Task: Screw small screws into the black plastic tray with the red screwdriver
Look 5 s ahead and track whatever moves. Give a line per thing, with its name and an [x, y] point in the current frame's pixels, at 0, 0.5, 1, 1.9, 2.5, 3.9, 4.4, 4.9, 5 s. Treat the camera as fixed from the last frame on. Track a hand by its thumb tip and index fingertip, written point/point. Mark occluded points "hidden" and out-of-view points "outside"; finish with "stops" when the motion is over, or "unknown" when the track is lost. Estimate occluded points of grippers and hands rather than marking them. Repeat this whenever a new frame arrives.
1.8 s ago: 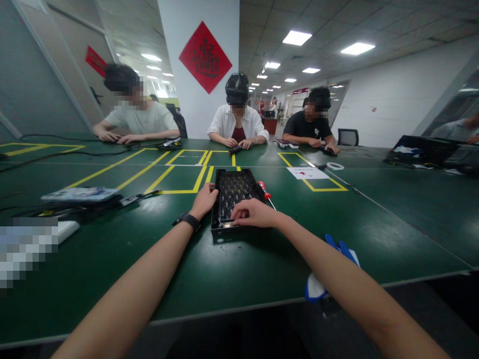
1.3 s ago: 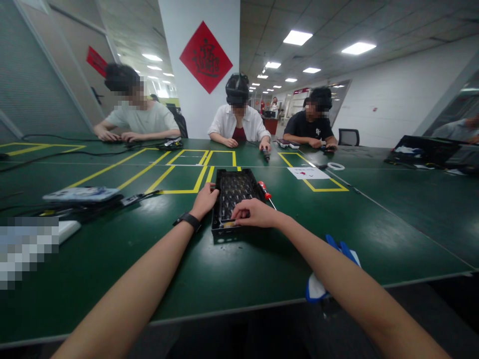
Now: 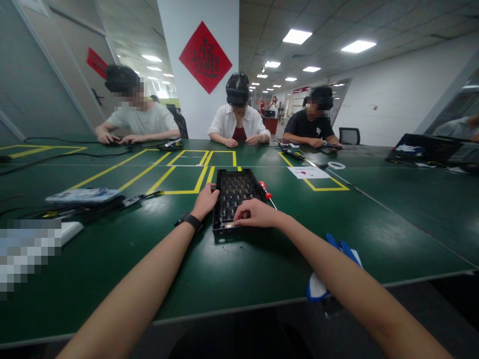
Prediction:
left hand: [217, 191]/[217, 186] [217, 191]/[217, 186] [220, 192]/[220, 184] [228, 201]/[234, 199] [229, 199]/[231, 202] [243, 193]/[240, 200] stops
right hand: [237, 225]/[235, 223] [238, 225]/[235, 223] [246, 197]/[248, 201] [247, 203]/[248, 204] [247, 204]/[248, 206] [241, 199]/[245, 199] stops

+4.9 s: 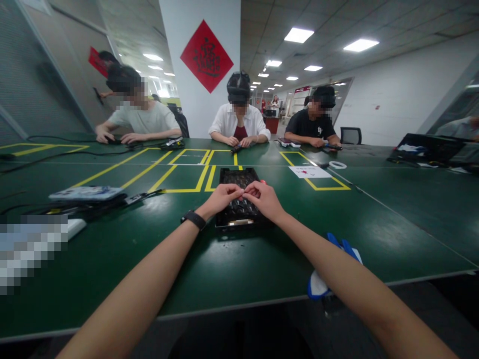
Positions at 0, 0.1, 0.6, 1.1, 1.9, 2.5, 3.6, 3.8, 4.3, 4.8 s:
left hand: [244, 191]/[242, 199] [244, 191]/[242, 199] [239, 187]/[239, 191] [234, 199]/[238, 199] [235, 201]/[238, 201] [244, 191]/[245, 190] [226, 188]/[218, 181] stops
right hand: [244, 195]/[246, 194] [244, 195]/[246, 195] [248, 191]/[249, 192] [250, 190]/[250, 193] [247, 195]/[248, 197] [244, 194]/[248, 191] [232, 216]/[229, 219] [232, 217]/[229, 221] [228, 219]/[227, 220] [228, 219]/[228, 221]

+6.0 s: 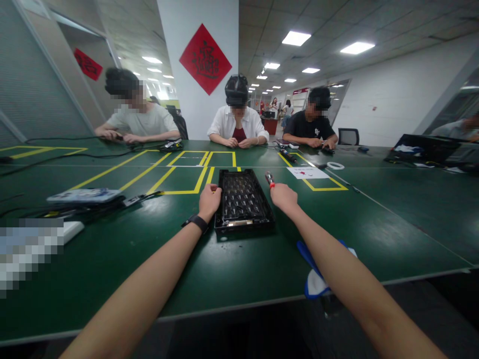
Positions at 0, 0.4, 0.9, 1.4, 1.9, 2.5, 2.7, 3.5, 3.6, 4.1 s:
red and black screwdriver: [272, 184] [250, 177] [253, 176] stops
left hand: [221, 188]/[219, 186] [226, 192]/[226, 185] [236, 193]/[237, 200] [243, 203]/[239, 203] [243, 201]/[243, 206] [244, 207]/[240, 208] stops
right hand: [272, 189]/[272, 193] [244, 184]/[241, 190] [244, 186]/[241, 189] [243, 189]/[242, 191] [249, 183]/[245, 187] [253, 181]/[250, 182] stops

